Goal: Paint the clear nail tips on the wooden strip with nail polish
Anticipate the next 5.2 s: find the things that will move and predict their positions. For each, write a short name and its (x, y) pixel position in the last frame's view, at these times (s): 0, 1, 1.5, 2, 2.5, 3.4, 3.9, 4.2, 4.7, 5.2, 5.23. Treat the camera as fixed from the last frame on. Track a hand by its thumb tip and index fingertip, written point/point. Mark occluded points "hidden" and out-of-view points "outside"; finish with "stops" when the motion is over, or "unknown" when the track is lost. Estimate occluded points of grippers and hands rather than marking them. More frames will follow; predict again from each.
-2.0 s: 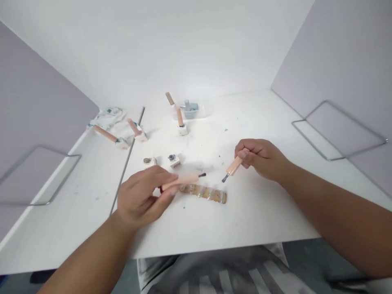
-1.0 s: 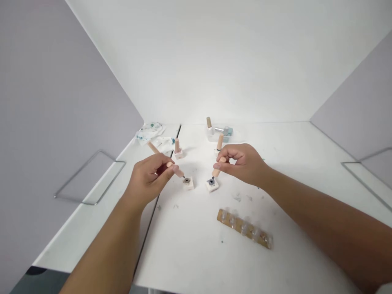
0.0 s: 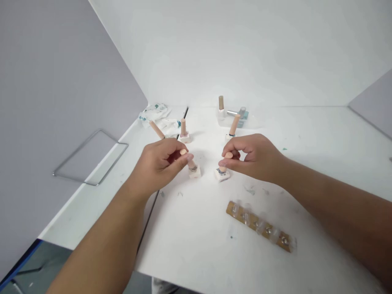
peach brush cap with brown polish: (189, 160) (191, 162) (192, 160) (204, 146) (210, 129) stops
peach brush cap with blue-gray polish: (225, 162) (223, 166) (222, 165) (242, 150) (254, 130) (258, 128) stops
white square bottle of brown polish: (195, 172) (194, 173) (195, 169) (206, 157) (211, 141) stops
white square bottle of blue-gray polish: (222, 174) (222, 174) (221, 175) (240, 161) (251, 142) stops
wooden strip with clear nail tips: (260, 226) (260, 226) (260, 226) (260, 226) (260, 226) (260, 226) (255, 222) (235, 200) (230, 193) stops
left hand: (189, 155)/(183, 160) (189, 180)/(186, 169) (192, 175)/(188, 172) (206, 162)/(197, 164) (211, 145)/(207, 140) (206, 170)/(204, 163) (203, 181)/(205, 178) (200, 177)/(202, 175) (190, 143)/(192, 140) (208, 136)/(204, 128) (208, 135)/(204, 128)
right hand: (220, 162)/(229, 163) (224, 187)/(223, 164) (225, 182)/(226, 175) (241, 166)/(245, 162) (251, 146)/(253, 142) (315, 243)/(295, 225) (280, 234)/(283, 226) (261, 206)/(263, 203) (307, 144)/(324, 134) (260, 131)/(264, 116) (258, 131)/(262, 117)

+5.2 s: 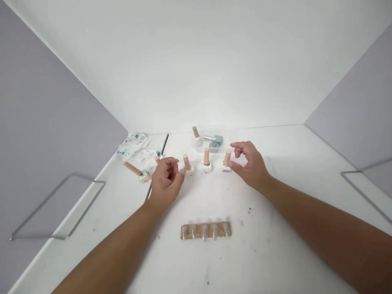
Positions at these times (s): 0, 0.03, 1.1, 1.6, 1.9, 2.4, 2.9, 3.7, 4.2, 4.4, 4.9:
peach brush cap with brown polish: (186, 162) (186, 162) (169, 168) (182, 226) (184, 227) (187, 226) (187, 218) (186, 219) stops
peach brush cap with blue-gray polish: (227, 158) (227, 158) (244, 159) (225, 213) (222, 218) (220, 220) (222, 213) (221, 213) (223, 216) stops
left hand: (182, 171)/(178, 164) (183, 170)/(178, 163) (170, 170)/(169, 168) (177, 223)/(183, 223) (180, 227)/(189, 223) (185, 225)/(194, 221) (185, 220)/(192, 215) (184, 219)/(191, 215) (184, 226)/(193, 218) stops
right hand: (229, 162)/(230, 149) (228, 162)/(229, 149) (244, 159)/(241, 162) (228, 212)/(223, 211) (226, 214)/(221, 215) (224, 219)/(219, 221) (225, 214)/(220, 214) (224, 214)/(220, 214) (226, 216)/(221, 217) (228, 217)/(223, 221) (227, 217)/(222, 222)

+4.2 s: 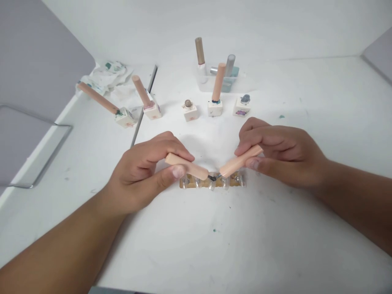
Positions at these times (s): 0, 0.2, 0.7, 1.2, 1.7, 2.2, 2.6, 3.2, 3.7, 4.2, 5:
peach brush cap with brown polish: (188, 167) (186, 167) (187, 167) (187, 166) (188, 176) (186, 170) (176, 161) (168, 150) (167, 68) (178, 73) (177, 76)
peach brush cap with blue-gray polish: (241, 161) (240, 163) (240, 163) (241, 159) (241, 170) (241, 167) (257, 149) (299, 108) (303, 41) (268, 60) (261, 70)
left hand: (184, 172)/(198, 161) (182, 171)/(197, 161) (182, 169)/(195, 162) (181, 171)/(196, 160) (184, 182)/(202, 171) (182, 172)/(195, 163) (170, 159)/(182, 156) (161, 154)/(172, 146) (165, 55)/(171, 84) (181, 62)/(176, 86) (180, 67)/(176, 88)
right hand: (245, 161)/(241, 161) (247, 163)/(244, 165) (247, 163)/(242, 167) (247, 160)/(244, 161) (247, 170)/(245, 173) (249, 164)/(245, 168) (262, 147)/(256, 144) (311, 108)/(298, 105) (314, 28)/(309, 44) (269, 49)/(267, 68) (260, 62)/(263, 75)

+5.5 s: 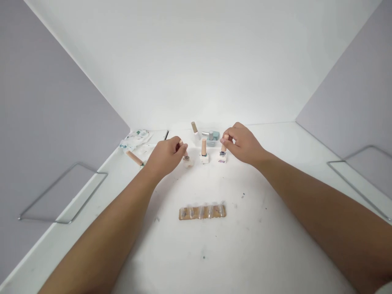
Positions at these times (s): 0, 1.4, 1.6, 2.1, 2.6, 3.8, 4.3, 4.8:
peach brush cap with brown polish: (184, 149) (185, 151) (186, 151) (186, 152) (187, 155) (190, 161) (194, 165) (194, 166)
peach brush cap with blue-gray polish: (224, 145) (223, 145) (223, 146) (223, 148) (222, 149) (215, 158) (211, 161) (213, 161)
white square bottle of brown polish: (187, 163) (189, 161) (189, 161) (189, 162) (189, 165) (192, 170) (195, 175) (195, 176)
white square bottle of blue-gray polish: (222, 158) (223, 157) (223, 157) (222, 158) (222, 159) (214, 167) (211, 170) (212, 170)
left hand: (185, 145)/(182, 154) (186, 149)/(182, 156) (186, 149)/(182, 156) (187, 149)/(183, 157) (189, 149)/(183, 158) (193, 156)/(186, 165) (196, 160)/(189, 169) (195, 163)/(190, 170)
right hand: (222, 140)/(226, 145) (219, 143)/(224, 147) (220, 144)/(225, 148) (221, 144)/(225, 149) (220, 144)/(225, 151) (212, 154)/(216, 160) (209, 158)/(212, 163) (210, 157)/(214, 162)

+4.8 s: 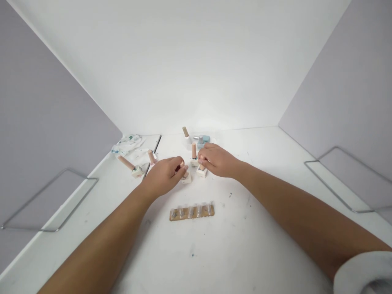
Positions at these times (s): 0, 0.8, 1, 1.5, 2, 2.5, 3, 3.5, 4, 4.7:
left hand: (185, 166)/(180, 173) (185, 169)/(181, 173) (186, 169)/(181, 172) (182, 168)/(179, 160) (169, 175)/(167, 164) (171, 179)/(170, 180) (184, 183)/(183, 176) (187, 180)/(185, 177) (185, 181)/(187, 170) (184, 179)/(188, 169)
right hand: (199, 160)/(203, 164) (197, 164)/(202, 165) (195, 164)/(202, 165) (199, 165)/(200, 158) (218, 166)/(224, 166) (220, 167)/(221, 167) (205, 177)/(209, 167) (204, 176)/(207, 175) (204, 177)/(201, 171) (204, 176)/(201, 170)

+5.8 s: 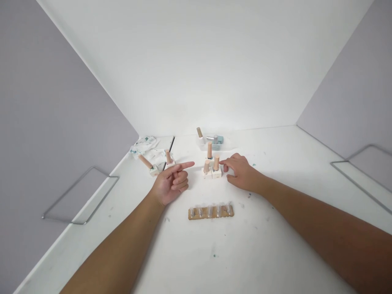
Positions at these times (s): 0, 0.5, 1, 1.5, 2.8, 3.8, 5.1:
peach brush cap with brown polish: (207, 167) (207, 167) (207, 167) (207, 167) (204, 165) (197, 163) (204, 163)
peach brush cap with blue-gray polish: (216, 163) (216, 163) (216, 163) (216, 163) (219, 161) (222, 158) (218, 161)
left hand: (183, 165)/(193, 164) (189, 168)/(182, 175) (182, 170)/(176, 168) (187, 173)/(185, 169) (206, 165)/(207, 168) (198, 161)/(200, 163) (208, 164)/(206, 168)
right hand: (231, 176)/(219, 167) (232, 176)/(219, 168) (231, 176)/(219, 168) (226, 173)/(220, 160) (218, 158)/(217, 164) (222, 154)/(223, 159) (216, 160)/(216, 165)

